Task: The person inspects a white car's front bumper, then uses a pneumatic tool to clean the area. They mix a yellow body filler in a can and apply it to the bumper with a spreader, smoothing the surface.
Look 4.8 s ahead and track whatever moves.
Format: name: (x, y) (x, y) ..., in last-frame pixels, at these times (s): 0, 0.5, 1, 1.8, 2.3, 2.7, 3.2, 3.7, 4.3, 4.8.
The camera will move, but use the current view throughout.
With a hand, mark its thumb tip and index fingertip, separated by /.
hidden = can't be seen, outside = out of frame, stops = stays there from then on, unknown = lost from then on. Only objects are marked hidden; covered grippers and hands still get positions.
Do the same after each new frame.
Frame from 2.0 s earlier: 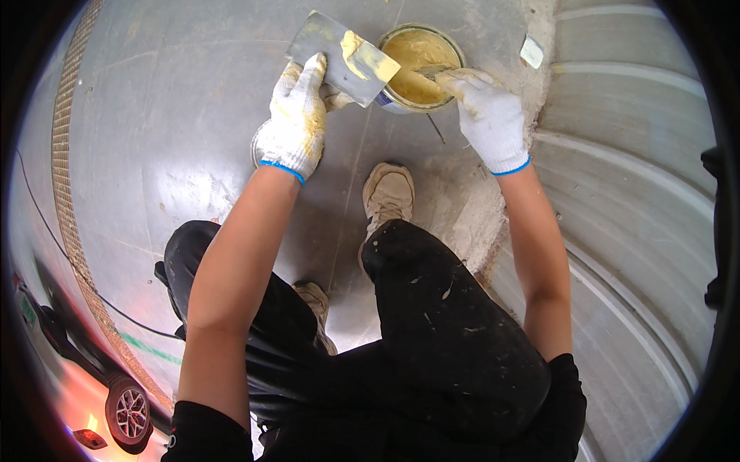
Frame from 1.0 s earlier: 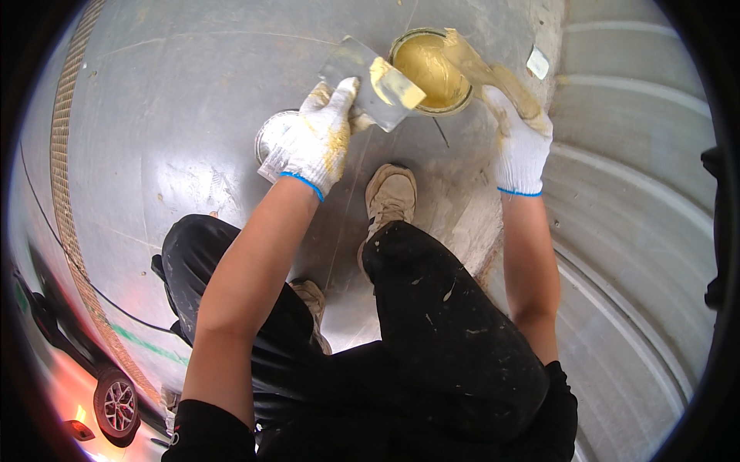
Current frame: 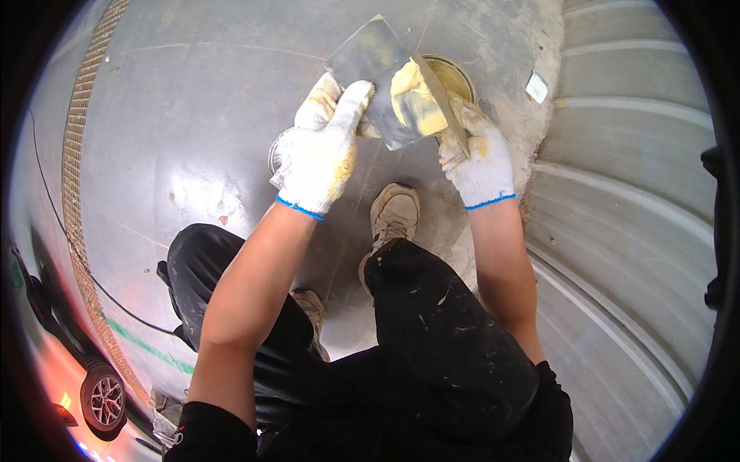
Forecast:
grey metal scraper plate: (387, 81) (327, 34) (314, 37) (265, 86) (286, 99) (256, 112) (242, 115) (246, 111) (274, 104) (280, 102)
yellow filler-coated spreader: (441, 104) (408, 102) (384, 88) (345, 61) (267, 86) (217, 110) (205, 120) (207, 112) (238, 93) (249, 87)
white hardener tube with red tip: (279, 181) (279, 181) (279, 181) (279, 181) (279, 181) (279, 181) (302, 142) (320, 131) (313, 115) (315, 110)
left hand: (363, 81)/(369, 77) (322, 60)/(312, 43) (321, 62)/(316, 43) (248, 102)/(250, 90) (264, 110)/(269, 100) (236, 123)/(239, 117) (228, 124)/(229, 119) (233, 120)/(236, 117) (265, 115)/(268, 115) (275, 112)/(277, 112)
right hand: (458, 108)/(449, 99) (434, 113)/(432, 89) (410, 96)/(407, 73) (358, 74)/(348, 60) (314, 95)/(299, 104) (297, 99)/(304, 108) (314, 144)/(337, 132) (329, 120)/(323, 114) (304, 121)/(319, 122) (309, 115)/(326, 117)

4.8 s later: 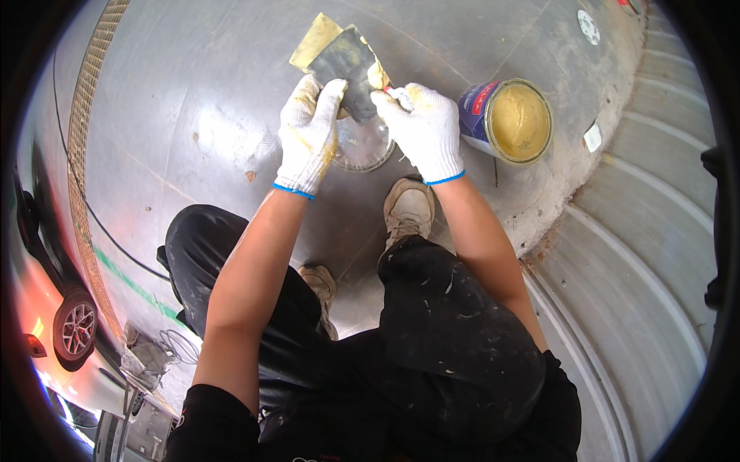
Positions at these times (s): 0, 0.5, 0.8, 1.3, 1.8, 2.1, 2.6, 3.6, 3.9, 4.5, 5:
grey metal scraper plate: (349, 72) (352, 71) (355, 72) (357, 71) (340, 66) (312, 62) (231, 75) outside hidden hidden hidden
yellow filler-coated spreader: (314, 42) (319, 41) (322, 43) (325, 40) (288, 50) (260, 59) (249, 42) outside hidden hidden hidden
white hardener tube with red tip: (400, 100) (402, 101) (403, 101) (407, 109) (401, 126) (370, 121) (380, 105) (516, 100) hidden hidden hidden
round metal can lid: (362, 140) (362, 140) (362, 140) (362, 140) (362, 140) (362, 140) (404, 96) (554, 85) hidden hidden hidden
left hand: (340, 82)/(342, 83) (343, 81)/(346, 85) (347, 82)/(348, 88) (349, 82)/(352, 82) (322, 73)/(325, 67) (289, 68)/(292, 60) (203, 86)/(221, 74) outside unknown
right hand: (380, 98)/(399, 107) (382, 99)/(396, 104) (384, 99)/(400, 105) (383, 101)/(399, 109) (391, 99)/(392, 100) (366, 122)/(378, 108) (377, 143)/(403, 70) (499, 111)/(546, 92) unknown

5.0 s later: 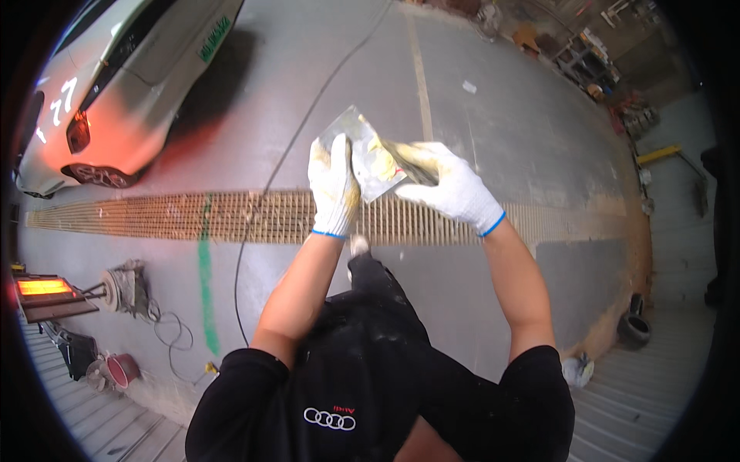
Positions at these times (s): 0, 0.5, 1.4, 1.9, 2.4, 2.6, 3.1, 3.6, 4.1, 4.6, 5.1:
grey metal scraper plate: (363, 154) (362, 17) outside outside outside outside outside outside outside outside outside
yellow filler-coated spreader: (412, 163) (393, 21) outside outside outside outside outside outside outside outside outside
left hand: (342, 140)/(344, 135) (357, 8)/(356, 12) outside outside outside outside outside outside outside outside outside
right hand: (410, 195)/(411, 157) (400, 32)/(396, 19) outside outside outside outside outside outside outside outside outside

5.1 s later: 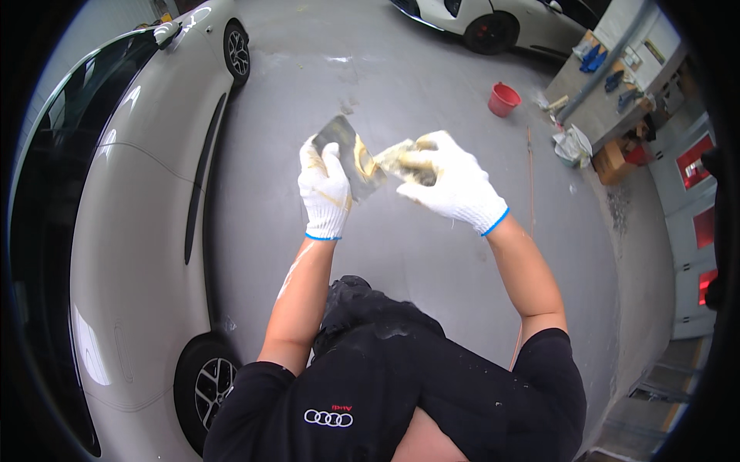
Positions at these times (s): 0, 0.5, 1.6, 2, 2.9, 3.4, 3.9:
grey metal scraper plate: (348, 156) (347, 57) outside outside outside outside outside
yellow filler-coated spreader: (406, 163) (389, 52) outside outside outside outside outside
left hand: (335, 146)/(327, 135) (333, 49)/(333, 48) outside outside outside outside outside
right hand: (402, 187)/(402, 157) (386, 65)/(388, 53) outside outside outside outside outside

